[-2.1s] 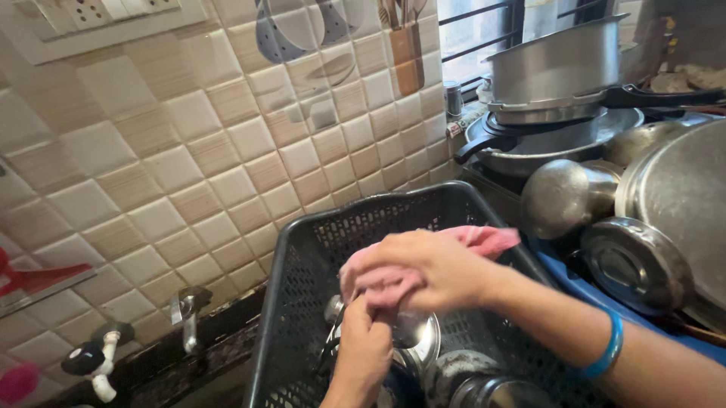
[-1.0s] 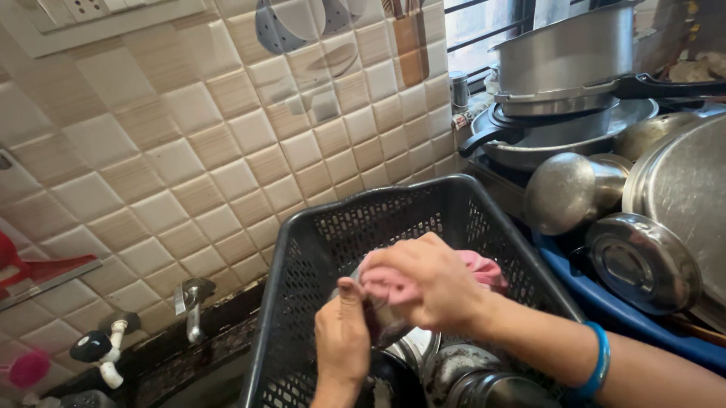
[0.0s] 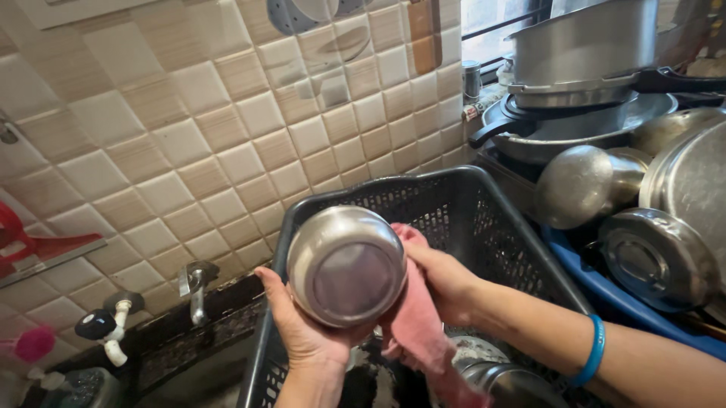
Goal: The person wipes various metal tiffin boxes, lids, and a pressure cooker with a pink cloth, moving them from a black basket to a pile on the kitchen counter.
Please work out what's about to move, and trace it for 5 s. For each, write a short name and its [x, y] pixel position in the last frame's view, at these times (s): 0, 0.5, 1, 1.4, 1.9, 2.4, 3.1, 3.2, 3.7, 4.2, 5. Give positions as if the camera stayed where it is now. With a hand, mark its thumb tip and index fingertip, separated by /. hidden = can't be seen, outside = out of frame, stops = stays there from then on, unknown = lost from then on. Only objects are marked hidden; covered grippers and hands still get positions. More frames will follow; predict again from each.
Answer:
pink cloth: [417, 317] [404, 218] [387, 254] [399, 276] [412, 255] [444, 276] [406, 310] [371, 330] [376, 312] [380, 282] [380, 344]
round steel tiffin box: [346, 266] [353, 264] [349, 265] [360, 272] [387, 286] [376, 276] [360, 287] [366, 266] [353, 280] [357, 267] [363, 275]
left hand: [258, 273]/[319, 252] [300, 260]/[318, 257] [300, 267]/[317, 263] [315, 260]/[336, 256] [341, 259]/[362, 259] [315, 261]/[347, 253] [356, 270]/[348, 230] [344, 264]/[345, 225] [329, 263]/[333, 221] [330, 252]/[365, 243] [322, 264]/[349, 237]
right hand: [405, 239]/[388, 253] [413, 264]/[400, 230] [411, 284]/[396, 257] [409, 270]/[394, 245] [416, 233]/[397, 206] [419, 249]/[406, 226] [393, 280]/[369, 260] [377, 346]/[356, 280] [378, 359]/[367, 326] [382, 336]/[369, 316] [385, 369]/[363, 328]

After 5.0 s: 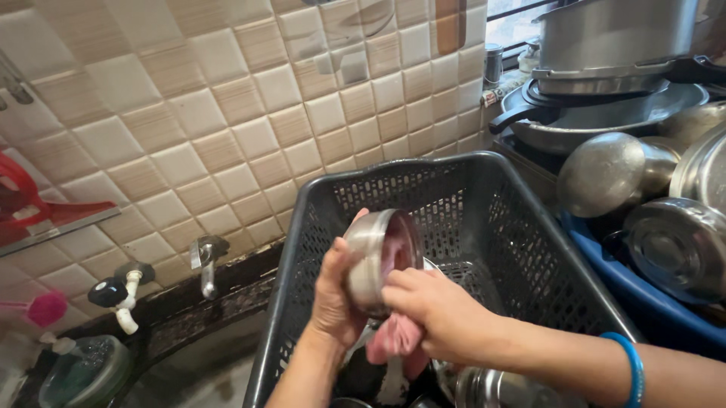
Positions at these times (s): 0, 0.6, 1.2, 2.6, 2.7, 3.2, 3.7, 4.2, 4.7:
pink cloth: [398, 329] [398, 339] [428, 312] [431, 290] [421, 293] [464, 296] [427, 341] [416, 307] [415, 313]
round steel tiffin box: [381, 258] [386, 260] [382, 272] [390, 278] [399, 286] [394, 269] [393, 274] [394, 272] [388, 277]
left hand: [341, 245]/[366, 219] [366, 256]/[370, 213] [373, 275]/[381, 214] [366, 247]/[386, 220] [376, 253]/[395, 229] [378, 259]/[376, 212] [364, 254]/[385, 222] [370, 252]/[384, 220] [373, 249]/[391, 224]
right hand: [402, 354]/[381, 312] [399, 341]/[376, 307] [416, 276]/[398, 261] [428, 311]/[414, 263] [416, 289]/[413, 255] [432, 259]/[426, 244] [429, 349]/[408, 322] [424, 311]/[417, 267] [407, 302]/[393, 257]

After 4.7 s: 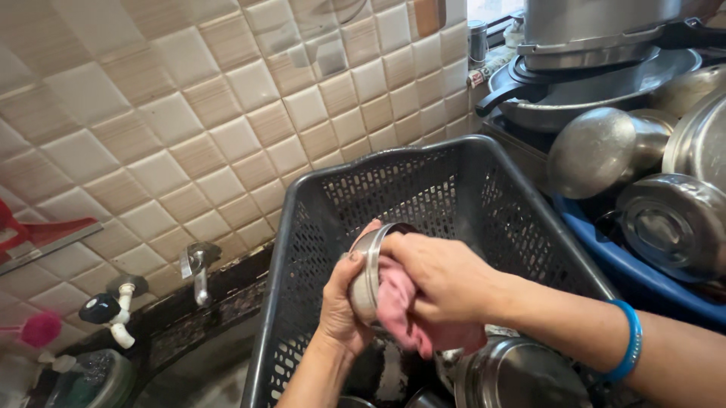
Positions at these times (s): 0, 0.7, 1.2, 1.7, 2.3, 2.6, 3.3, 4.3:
pink cloth: [406, 312] [429, 318] [426, 214] [444, 282] [394, 267] [410, 272] [381, 304] [383, 311]
round steel tiffin box: [378, 275] [384, 274] [392, 282] [367, 270] [367, 268] [373, 277] [352, 259] [325, 250]
left hand: [358, 249]/[379, 220] [358, 258]/[375, 219] [350, 249]/[386, 224] [350, 262]/[367, 213] [339, 247]/[367, 216] [363, 260]/[368, 214] [327, 236]/[369, 224] [293, 242]/[315, 193]
right hand: [397, 301]/[380, 256] [417, 308]/[400, 274] [410, 271]/[387, 258] [427, 287]/[402, 269] [401, 329]/[358, 276] [408, 345]/[382, 288] [389, 294]/[361, 280] [366, 344]/[345, 301]

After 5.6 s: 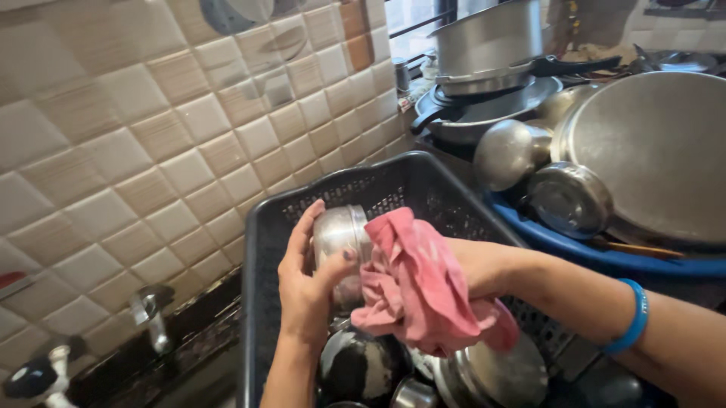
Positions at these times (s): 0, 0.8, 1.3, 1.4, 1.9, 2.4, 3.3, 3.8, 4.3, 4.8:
pink cloth: [422, 283] [713, 112] outside outside [715, 130] [725, 119] [673, 92] [659, 90] [648, 101] [652, 103]
round steel tiffin box: [344, 252] outside outside outside outside outside outside [678, 54] [630, 76] [619, 80]
left hand: [348, 254]/[322, 204] [631, 104]/[579, 46] [682, 115]/[656, 49] [678, 131]/[667, 55] [691, 135]/[686, 78] [725, 187]/[721, 93] [621, 132]/[590, 63] [598, 93]/[557, 81] [567, 92]/[531, 102] [577, 111]/[532, 109]
right hand: [409, 307]/[390, 295] [687, 123]/[685, 70] outside/[717, 87] outside/[701, 83] [704, 134]/[676, 91] outside/[710, 75] [669, 82]/[641, 48] [636, 75]/[611, 48] [630, 89]/[603, 59] [632, 89]/[612, 66]

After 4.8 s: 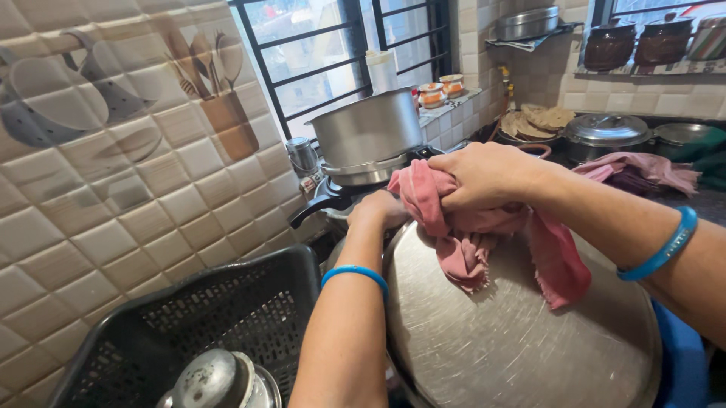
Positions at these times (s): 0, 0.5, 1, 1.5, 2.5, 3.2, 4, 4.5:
pink cloth: [467, 224] [469, 230] [472, 222] [352, 270] outside outside outside outside
round steel tiffin box: [399, 216] [398, 216] [398, 216] [380, 221] [327, 235] stops
left hand: [425, 215]/[396, 205] [417, 206]/[389, 213] [409, 202]/[386, 219] [345, 243]/[345, 223] outside outside [74, 402]/[133, 402] outside
right hand: [440, 212]/[433, 180] [443, 213]/[438, 182] [449, 210]/[439, 174] [333, 267]/[313, 218] outside/[213, 392] outside/[193, 386] outside outside

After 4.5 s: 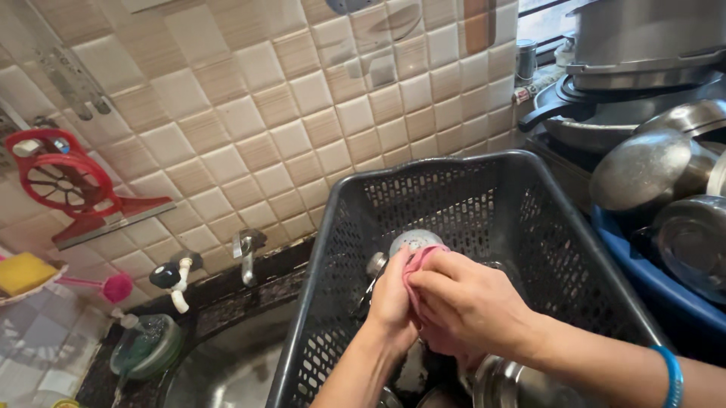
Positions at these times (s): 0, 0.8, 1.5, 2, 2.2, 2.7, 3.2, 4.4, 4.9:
pink cloth: [431, 304] [442, 322] [449, 326] [443, 269] [464, 294] [455, 293] [467, 298] [466, 311] [585, 329]
small round steel lid: [405, 264] [418, 267] [423, 271] [417, 269] [428, 256] [426, 256] [448, 251] [435, 249] [555, 252]
left hand: [403, 247]/[439, 249] [404, 247]/[433, 240] [410, 248]/[431, 249] [418, 251]/[433, 252] [409, 253]/[430, 253] [417, 245]/[432, 250] [448, 261]/[453, 262] [430, 256]/[436, 234] [547, 257]/[541, 238]
right hand: [420, 302]/[410, 282] [448, 322]/[417, 288] [441, 300]/[440, 284] [446, 274]/[431, 254] [454, 250]/[440, 221] [450, 255]/[432, 222] [454, 255]/[435, 237] [465, 276]/[457, 271] [595, 286]/[613, 274]

